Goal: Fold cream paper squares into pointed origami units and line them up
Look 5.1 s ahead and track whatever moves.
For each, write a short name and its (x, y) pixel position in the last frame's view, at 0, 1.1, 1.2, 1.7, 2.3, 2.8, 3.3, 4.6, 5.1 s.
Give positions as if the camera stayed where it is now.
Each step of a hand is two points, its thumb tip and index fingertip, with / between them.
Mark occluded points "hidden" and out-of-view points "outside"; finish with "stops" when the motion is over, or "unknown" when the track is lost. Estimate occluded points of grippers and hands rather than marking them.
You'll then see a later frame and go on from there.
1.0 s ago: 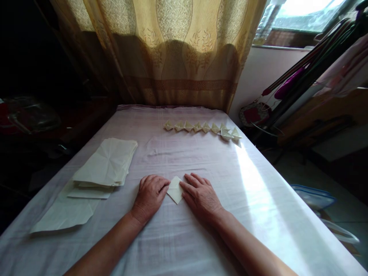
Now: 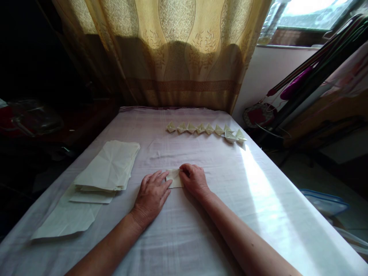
left hand: (168, 189)/(173, 181) (166, 184)/(173, 180) (166, 184)/(174, 180) (166, 184)/(171, 178) (164, 183)/(170, 175) (163, 178)/(167, 170) (162, 182)/(164, 180) (169, 189)/(170, 187) (167, 186)/(168, 186)
right hand: (182, 172)/(179, 170) (183, 192)/(178, 179) (184, 195)/(178, 180) (175, 200)/(170, 185) (172, 202)/(170, 186) (182, 195)/(182, 181) (179, 196)/(177, 183) (175, 193)/(171, 188) (183, 192)/(180, 189)

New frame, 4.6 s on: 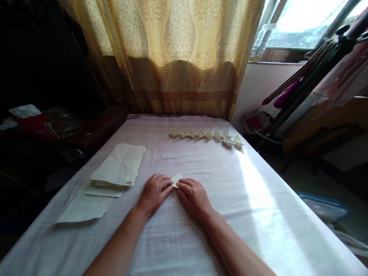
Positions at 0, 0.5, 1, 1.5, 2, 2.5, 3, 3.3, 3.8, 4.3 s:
left hand: (172, 186)/(173, 185) (171, 183)/(171, 184) (170, 184)/(169, 186) (170, 181)/(168, 185) (168, 182)/(167, 185) (167, 182)/(166, 185) (168, 181)/(167, 182) (175, 184)/(180, 179) (168, 183)/(168, 185) (170, 181)/(168, 184)
right hand: (178, 190)/(174, 185) (185, 189)/(183, 187) (187, 184)/(185, 188) (187, 182)/(187, 186) (186, 182)/(187, 186) (186, 182)/(188, 187) (183, 181)/(187, 187) (184, 180)/(187, 186) (184, 185)/(181, 185) (183, 181)/(185, 186)

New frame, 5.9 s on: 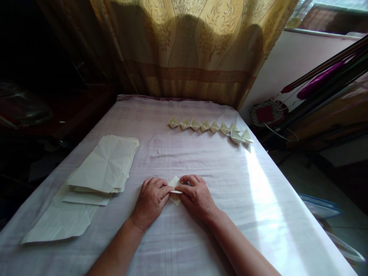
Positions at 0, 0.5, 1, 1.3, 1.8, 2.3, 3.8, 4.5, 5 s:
left hand: (168, 192)/(176, 190) (168, 188)/(168, 186) (167, 186)/(167, 186) (166, 186)/(168, 187) (167, 188)/(172, 186) (167, 188)/(173, 186) (160, 194)/(171, 188) (159, 202)/(166, 195) (165, 194)/(165, 195)
right hand: (180, 192)/(174, 189) (182, 185)/(182, 189) (184, 185)/(187, 191) (184, 184)/(187, 190) (185, 183)/(186, 185) (177, 185)/(183, 185) (189, 186)/(190, 188) (174, 189)/(178, 177) (195, 188)/(188, 178)

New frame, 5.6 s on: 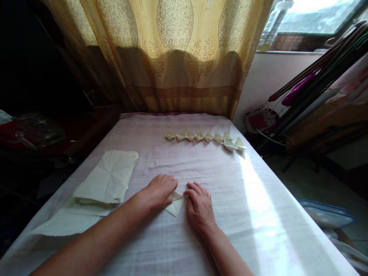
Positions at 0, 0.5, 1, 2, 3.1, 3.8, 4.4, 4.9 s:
folded cream origami paper: (176, 202) (177, 189) (172, 191) (168, 199) stops
left hand: (170, 197)/(175, 194) (176, 186)/(175, 187) (170, 193)/(172, 186) (158, 202)/(156, 207) (158, 202)/(156, 206) (156, 204)/(167, 195) (167, 201)/(167, 196) (157, 204)/(163, 193)
right hand: (191, 197)/(183, 195) (182, 196)/(187, 182) (181, 191)/(178, 194) (176, 197)/(179, 201) (176, 195)/(180, 201) (176, 196)/(178, 198) (175, 197)/(178, 197) (180, 195)/(182, 198)

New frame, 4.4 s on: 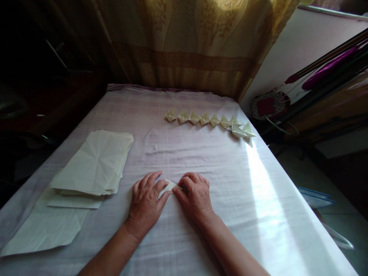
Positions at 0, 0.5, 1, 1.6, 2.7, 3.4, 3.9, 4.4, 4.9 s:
folded cream origami paper: (169, 188) (169, 188) (167, 188) (165, 189) (168, 187) (170, 169) (172, 157) stops
left hand: (167, 191)/(168, 185) (156, 193)/(163, 182) (153, 194)/(155, 180) (153, 194)/(155, 183) (157, 195)/(159, 189) (162, 170)/(163, 169) (166, 158)/(165, 157) (167, 161)/(166, 156) (167, 161)/(170, 155)
right hand: (176, 187)/(180, 187) (182, 185)/(184, 188) (175, 187)/(180, 186) (167, 180)/(175, 171) (181, 192)/(177, 185) (181, 168)/(178, 168) (184, 160)/(180, 160) (183, 161)/(180, 161) (182, 161)/(177, 158)

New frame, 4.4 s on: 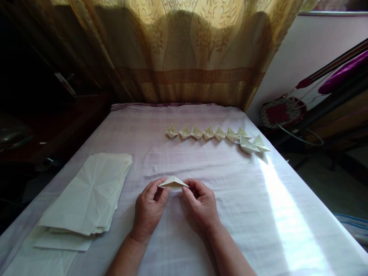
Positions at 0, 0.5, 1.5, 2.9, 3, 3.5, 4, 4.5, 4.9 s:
folded cream origami paper: (174, 183) (174, 183) (173, 184) (175, 200) (175, 198) (171, 193) stops
left hand: (166, 187)/(166, 180) (166, 188)/(170, 179) (166, 187)/(167, 183) (172, 196)/(174, 188) (170, 193)/(172, 189) (165, 189)/(168, 186) (167, 214)/(172, 192) (168, 215)/(172, 195) (163, 221)/(169, 203)
right hand: (185, 187)/(182, 187) (183, 187)/(177, 184) (187, 185)/(183, 181) (180, 189)/(177, 191) (183, 187)/(178, 187) (177, 193)/(170, 191) (177, 193)/(170, 189) (180, 194)/(170, 182) (180, 194)/(171, 182)

